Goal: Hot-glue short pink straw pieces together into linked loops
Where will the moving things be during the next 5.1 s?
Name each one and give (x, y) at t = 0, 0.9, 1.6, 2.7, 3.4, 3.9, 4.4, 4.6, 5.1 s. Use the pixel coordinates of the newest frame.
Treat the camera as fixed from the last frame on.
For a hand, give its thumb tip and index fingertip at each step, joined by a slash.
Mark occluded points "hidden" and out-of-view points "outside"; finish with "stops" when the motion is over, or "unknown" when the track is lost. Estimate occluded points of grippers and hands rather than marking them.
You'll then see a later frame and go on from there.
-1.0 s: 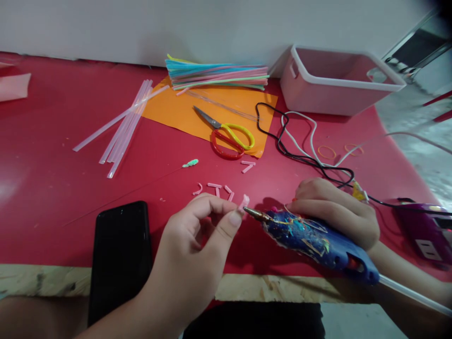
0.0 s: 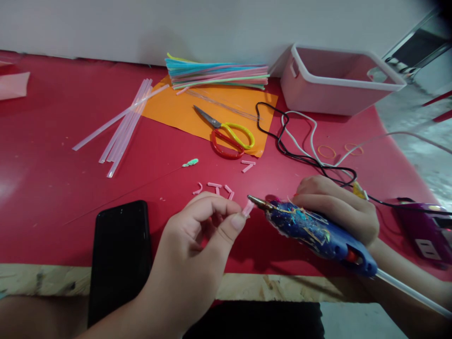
blue hot glue gun: (316, 234) (323, 242) (293, 200) (263, 197) (263, 197) (263, 197) (268, 202) (322, 214) (298, 231)
short curved pink straw piece: (248, 208) (251, 209) (248, 202) (265, 237) (265, 234) (237, 199) (217, 179) (221, 182) (238, 199)
left hand: (240, 210)/(242, 224) (239, 215)/(244, 221) (228, 211)/(238, 217) (251, 244)/(247, 259) (265, 239)/(263, 255) (234, 207)/(228, 223) (213, 189)/(213, 205) (218, 191)/(217, 209) (235, 207)/(230, 230)
right hand: (299, 220)/(286, 212) (301, 222)/(287, 212) (289, 203)/(282, 188) (269, 235)/(270, 234) (271, 229)/(270, 229) (280, 208)/(292, 218) (291, 204)/(274, 190) (293, 211)/(290, 200) (290, 234)/(277, 215)

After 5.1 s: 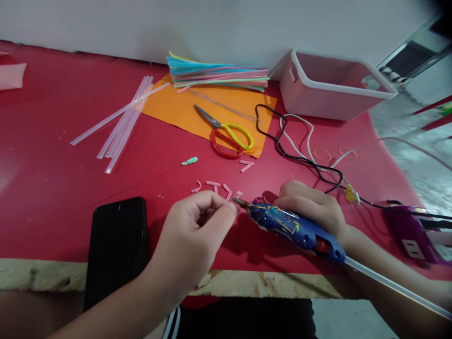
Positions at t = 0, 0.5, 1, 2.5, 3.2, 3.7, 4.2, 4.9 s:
blue hot glue gun: (293, 229) (287, 228) (287, 229) (290, 228) (256, 202) stops
short curved pink straw piece: (237, 198) (232, 199) (230, 203) (236, 201) (246, 202) (285, 256) (282, 250) (269, 234)
left hand: (233, 205)/(227, 227) (232, 211)/(223, 228) (230, 213)/(219, 230) (232, 211)/(231, 226) (237, 209)/(236, 222) (282, 262)/(269, 281) (275, 245)/(273, 250) (276, 237)/(273, 256)
right hand: (285, 232)/(273, 214) (279, 217)/(269, 209) (281, 216)/(273, 209) (282, 213)/(275, 208) (287, 203)/(268, 191) (294, 252)/(283, 246) (287, 244)/(285, 249) (274, 237)/(272, 232)

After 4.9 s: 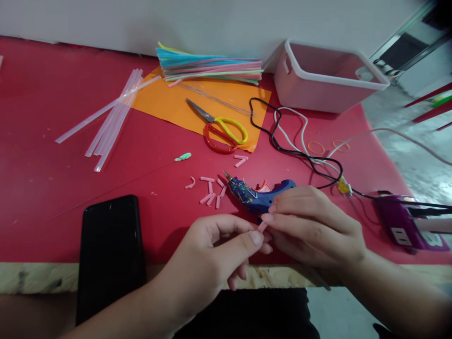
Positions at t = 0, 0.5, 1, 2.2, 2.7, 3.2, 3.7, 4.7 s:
blue hot glue gun: (249, 196) (249, 196) (249, 196) (249, 196) (253, 200) (265, 194) (288, 193) (312, 215)
short curved pink straw piece: (262, 227) (268, 236) (269, 240) (183, 184) stops
short straight pink straw piece: (207, 179) (207, 179) (207, 179) (207, 179) (207, 179) (216, 168) (220, 173) (229, 186)
left hand: (269, 230)/(266, 248) (282, 248)/(267, 255) (271, 248)/(268, 266) (175, 183)/(169, 192) (195, 175)/(200, 174) (207, 170)/(206, 174) (242, 211)/(247, 205) (245, 193)/(228, 194)
right hand: (267, 230)/(264, 225) (265, 228)/(262, 228) (269, 233)/(260, 234) (277, 197)/(263, 192) (293, 207)/(264, 193) (278, 197)/(267, 184) (252, 213)/(259, 198) (267, 208)/(283, 214)

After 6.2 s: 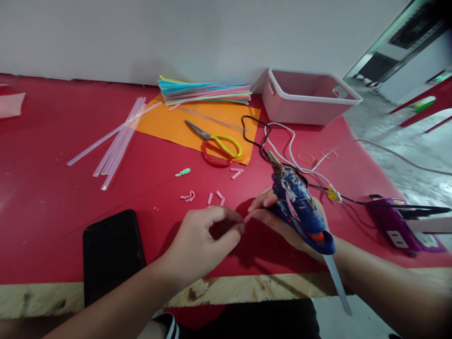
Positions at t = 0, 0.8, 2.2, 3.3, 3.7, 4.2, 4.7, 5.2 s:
blue hot glue gun: (301, 207) (292, 223) (293, 221) (290, 226) (291, 223) (295, 222) stops
short straight pink straw piece: (248, 218) (233, 196) (231, 201) stops
left hand: (240, 226)/(245, 229) (232, 209)/(227, 214) (230, 211)/(228, 217) (229, 213)/(227, 219) (228, 212)/(226, 218) (229, 213)/(225, 220) stops
right hand: (253, 215)/(264, 208) (273, 223)/(270, 215) (275, 219)/(272, 213) (274, 223)/(271, 216) (274, 220)/(273, 215) stops

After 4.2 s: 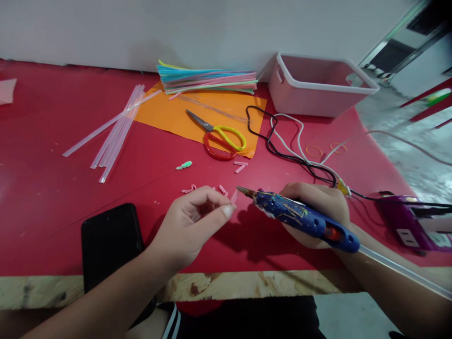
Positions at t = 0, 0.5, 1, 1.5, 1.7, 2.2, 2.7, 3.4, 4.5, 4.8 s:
blue hot glue gun: (304, 218) (304, 223) (304, 220) (320, 219) (310, 233) (309, 233) (310, 234) (310, 232) stops
short straight pink straw piece: (234, 197) (236, 195) (235, 196) (235, 192) (241, 201) (243, 201) (243, 202) stops
left hand: (234, 208)/(229, 215) (233, 208)/(230, 215) (231, 209)/(229, 217) (229, 206)/(228, 213) (228, 214)/(234, 217) (235, 215)/(238, 217) (236, 216)/(239, 219) (235, 215)/(237, 220) stops
right hand: (280, 214)/(280, 207) (281, 213)/(282, 212) (280, 216)/(280, 209) (284, 205)/(290, 203) (283, 216)/(281, 218) (284, 218)/(281, 218) (283, 215)/(282, 218) (283, 216)/(281, 217) stops

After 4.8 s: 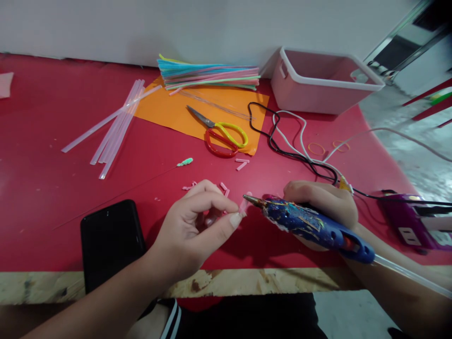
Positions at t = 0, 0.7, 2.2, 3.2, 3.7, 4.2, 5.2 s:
blue hot glue gun: (316, 228) (315, 222) (254, 195) (250, 197) (250, 197) (250, 197) (263, 194)
short straight pink straw piece: (245, 202) (244, 199) (230, 185) (253, 222) (263, 226) (263, 236) (223, 181)
left hand: (239, 216)/(240, 220) (236, 214)/(237, 220) (225, 198)/(227, 201) (236, 227)/(244, 233) (244, 225)/(252, 233) (255, 239)/(258, 256) (220, 190)/(223, 193)
right hand: (286, 216)/(286, 212) (282, 209)/(287, 207) (281, 203)/(261, 186) (263, 217)/(260, 220) (273, 223)/(270, 224) (268, 231)/(270, 234) (278, 198)/(266, 187)

